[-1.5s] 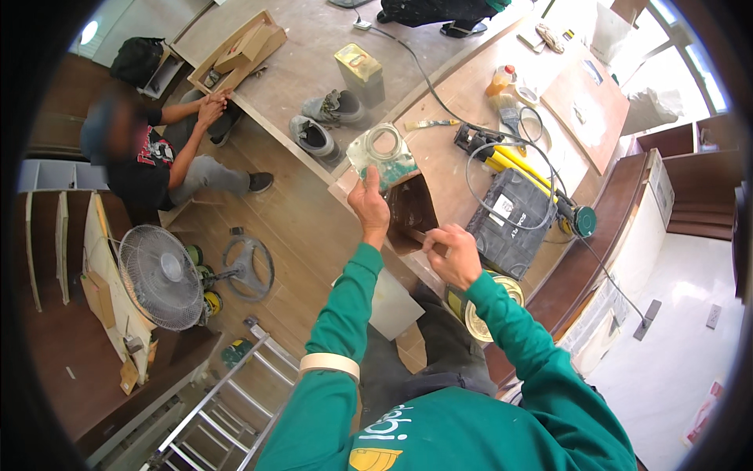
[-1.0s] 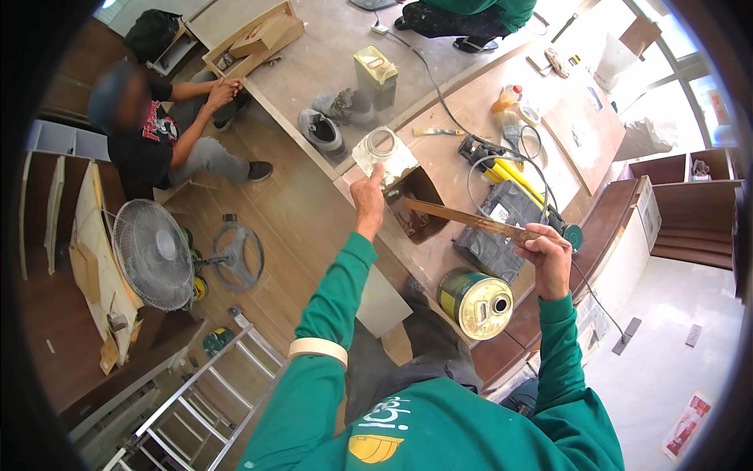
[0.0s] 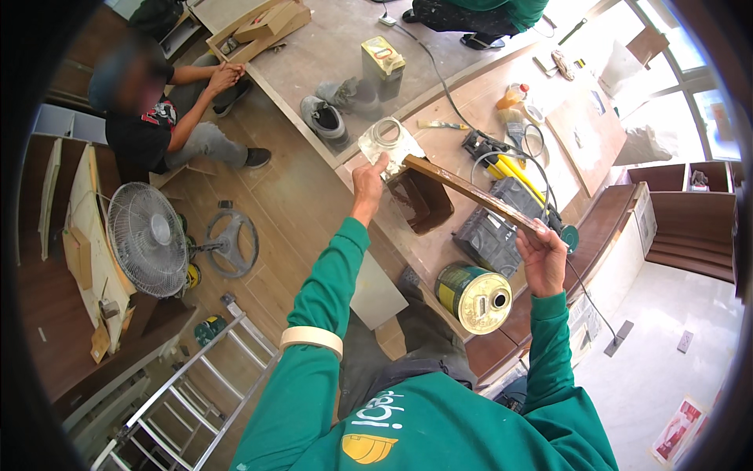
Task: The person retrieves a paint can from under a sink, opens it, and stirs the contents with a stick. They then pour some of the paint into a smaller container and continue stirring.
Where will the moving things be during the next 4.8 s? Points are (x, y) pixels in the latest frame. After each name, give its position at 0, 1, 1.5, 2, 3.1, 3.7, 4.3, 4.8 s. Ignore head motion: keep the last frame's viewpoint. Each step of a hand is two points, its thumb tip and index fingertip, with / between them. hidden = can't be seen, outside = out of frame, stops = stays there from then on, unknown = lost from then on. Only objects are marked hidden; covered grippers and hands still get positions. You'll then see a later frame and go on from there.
wooden stirring stick: (473, 195) (442, 178) (433, 168) stops
round green and yellow can with gold top: (473, 297) (473, 297) (473, 297) (467, 298) (495, 234) (480, 218) (509, 213) (459, 222)
left hand: (383, 152)/(375, 178) (390, 174)/(383, 165) (460, 340)/(472, 318) (453, 324)/(469, 301) (459, 266)/(445, 229) (463, 256)/(443, 230) (485, 251)/(458, 218) (443, 259)/(433, 240)
right hand: (543, 232)/(534, 219) (435, 183)/(441, 175) (512, 314)/(508, 315) (495, 321)/(489, 322) (552, 231)/(561, 221) (515, 188)/(529, 169) (571, 198)/(573, 189) (483, 195)/(498, 176)

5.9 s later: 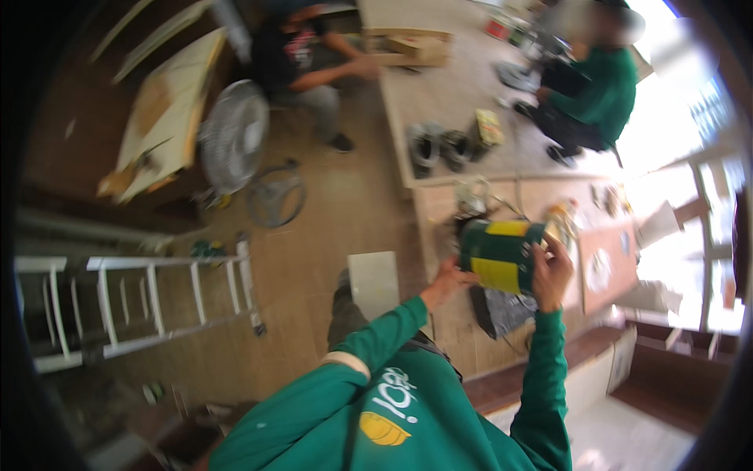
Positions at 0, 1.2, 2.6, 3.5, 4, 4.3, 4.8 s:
round green and yellow can with gold top: (501, 256) (236, 323) (205, 223) (218, 229) (219, 222) stops
left hand: (477, 276)/(473, 259) (254, 333)/(238, 321) (216, 217)/(212, 220) (215, 221)/(221, 220) (234, 231)/(237, 234) (257, 289)/(254, 289) (255, 293)/(256, 292)
right hand: (538, 246)/(545, 233) (322, 329)/(326, 321) (334, 309)/(338, 314) (302, 281)/(310, 285) (289, 281)/(297, 282) (298, 277)/(305, 279) (396, 330)/(395, 329)

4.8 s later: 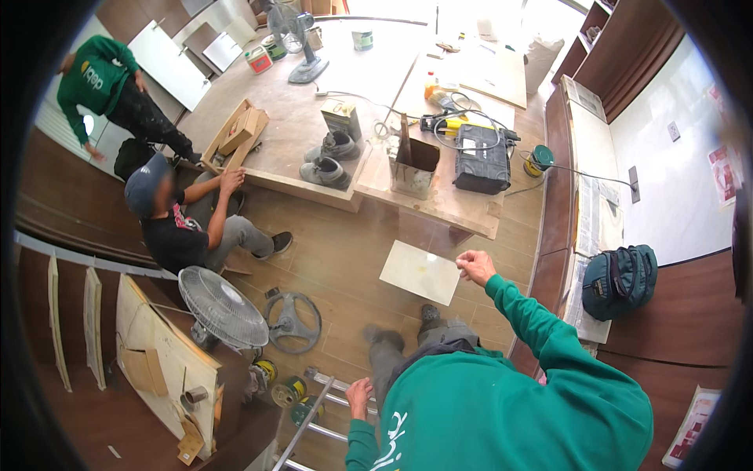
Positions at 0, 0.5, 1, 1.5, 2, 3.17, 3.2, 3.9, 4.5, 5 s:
rectangular metal tin with cut-open lid: (414, 165) (414, 165) (414, 165) (436, 180) (437, 175) (436, 168) (433, 171) (418, 177) (418, 177) (416, 183)
wooden stirring stick: (405, 135) (405, 135) (415, 142) (440, 153) (445, 156) (446, 148) (447, 151) (439, 149) (443, 158) (444, 159)
left hand: (367, 379)/(366, 379) (365, 285)/(366, 291) (384, 155)/(369, 164) (422, 163)/(416, 162) (421, 155)/(418, 165) (418, 162)/(412, 164) (419, 157)/(414, 161) (406, 172)/(401, 172) (401, 172)/(399, 175) (398, 178)/(394, 179)
right hand: (457, 260)/(456, 262) (404, 151)/(418, 132) (412, 153)/(415, 150) (430, 174)/(429, 169) (441, 175)/(437, 170) (443, 175)/(435, 171) (445, 175)/(437, 171) (431, 178)/(424, 174) (439, 190)/(432, 188) (442, 187)/(432, 186)

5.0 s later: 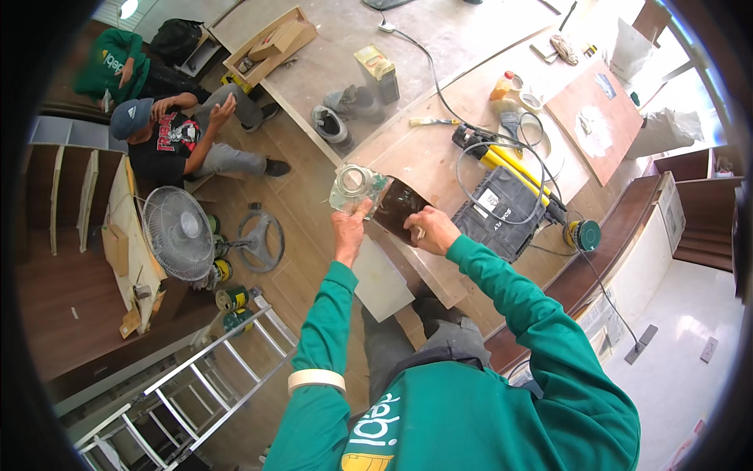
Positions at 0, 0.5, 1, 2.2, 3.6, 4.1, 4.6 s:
wooden stirring stick: (414, 228) (411, 217) (412, 233) (406, 232) (402, 211) (405, 235) (411, 219)
left hand: (369, 201)/(367, 197) (371, 201)/(368, 197) (370, 197)/(367, 194) (364, 202)/(364, 198) (378, 198)/(377, 195) (374, 202)/(375, 200) (388, 201)/(387, 203)
right hand: (418, 235)/(407, 227) (411, 220)/(404, 213) (411, 234)/(403, 228) (406, 236)/(398, 229) (394, 209)/(398, 198) (406, 234)/(397, 225) (411, 227)/(402, 218)

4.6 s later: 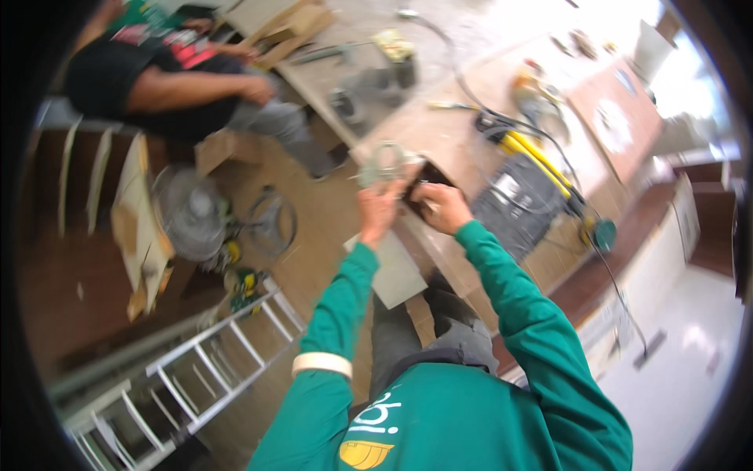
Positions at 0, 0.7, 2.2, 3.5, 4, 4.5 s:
rectangular metal tin with cut-open lid: (421, 188) (420, 193) (421, 167) (422, 179) (418, 174) (404, 173)
wooden stirring stick: (425, 201) (437, 204) (437, 193) (447, 192) (415, 195) (408, 194)
left hand: (402, 181)/(400, 184) (399, 183)/(398, 183) (399, 197)/(362, 172) (397, 202)/(404, 150) (389, 198)/(400, 147) (388, 202)/(382, 150)
right hand: (424, 210)/(416, 199) (440, 209)/(430, 196) (431, 195)/(435, 185) (446, 196)/(447, 184) (417, 197)/(411, 189) (404, 195)/(398, 186)

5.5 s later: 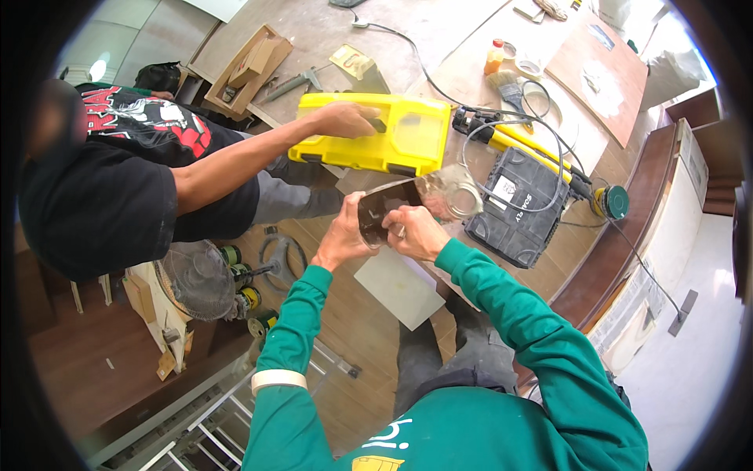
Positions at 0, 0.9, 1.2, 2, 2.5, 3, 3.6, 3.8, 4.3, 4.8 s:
rectangular metal tin with cut-open lid: (391, 208) (395, 210) (395, 214) (392, 217) (390, 212) (388, 218) (392, 218) (395, 218) (388, 221) (385, 227)
wooden stirring stick: (394, 227) (390, 228) (392, 228) (394, 235) (399, 236) (397, 235) (398, 248) (398, 229) (401, 234) (401, 242)
left hand: (378, 241)/(364, 192) (386, 243)/(368, 196) (384, 246)/(366, 198) (385, 246)/(365, 200) (384, 245)/(362, 197) (389, 247)/(362, 204) (385, 249)/(365, 202) (391, 251)/(368, 206) (388, 251)/(360, 209) (385, 255)/(354, 217)
right hand: (393, 235)/(386, 224) (392, 238)/(378, 227) (396, 238)/(381, 228) (401, 241)/(386, 236) (407, 245)/(393, 237) (397, 236)/(386, 232) (398, 253)/(389, 248) (391, 236)/(386, 226) (396, 239)/(393, 230) (392, 243)/(389, 233)

